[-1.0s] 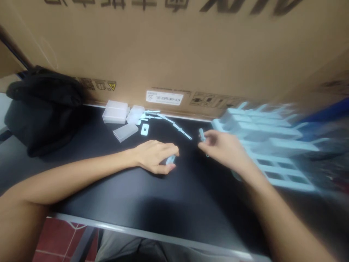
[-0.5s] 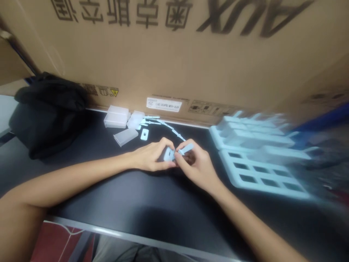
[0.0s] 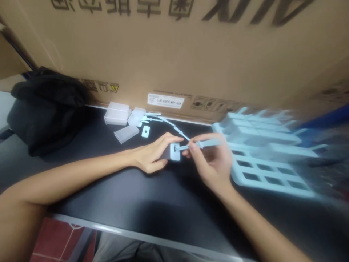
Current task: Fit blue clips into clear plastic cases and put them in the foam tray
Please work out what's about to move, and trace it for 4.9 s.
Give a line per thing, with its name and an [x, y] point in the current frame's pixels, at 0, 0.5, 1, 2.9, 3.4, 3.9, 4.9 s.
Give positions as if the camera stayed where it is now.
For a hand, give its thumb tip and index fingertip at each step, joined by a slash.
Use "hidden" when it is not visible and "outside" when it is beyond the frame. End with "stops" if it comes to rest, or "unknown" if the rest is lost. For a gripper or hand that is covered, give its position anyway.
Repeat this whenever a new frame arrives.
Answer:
clear plastic case with blue lid: [172, 151] [177, 148] [177, 148] hidden [256, 151] [258, 147] [255, 149]
blue clip stick: [200, 145] [185, 140] [184, 142] hidden [282, 141] [274, 135] hidden
left hand: [166, 165]/[184, 141] [174, 156]/[187, 137] [169, 158]/[179, 130] [171, 158]/[179, 155] [171, 158]/[178, 156] [164, 138]/[161, 128] [132, 118]/[128, 103]
right hand: [190, 145]/[195, 144] [179, 151]/[183, 143] [171, 153]/[178, 140] unknown

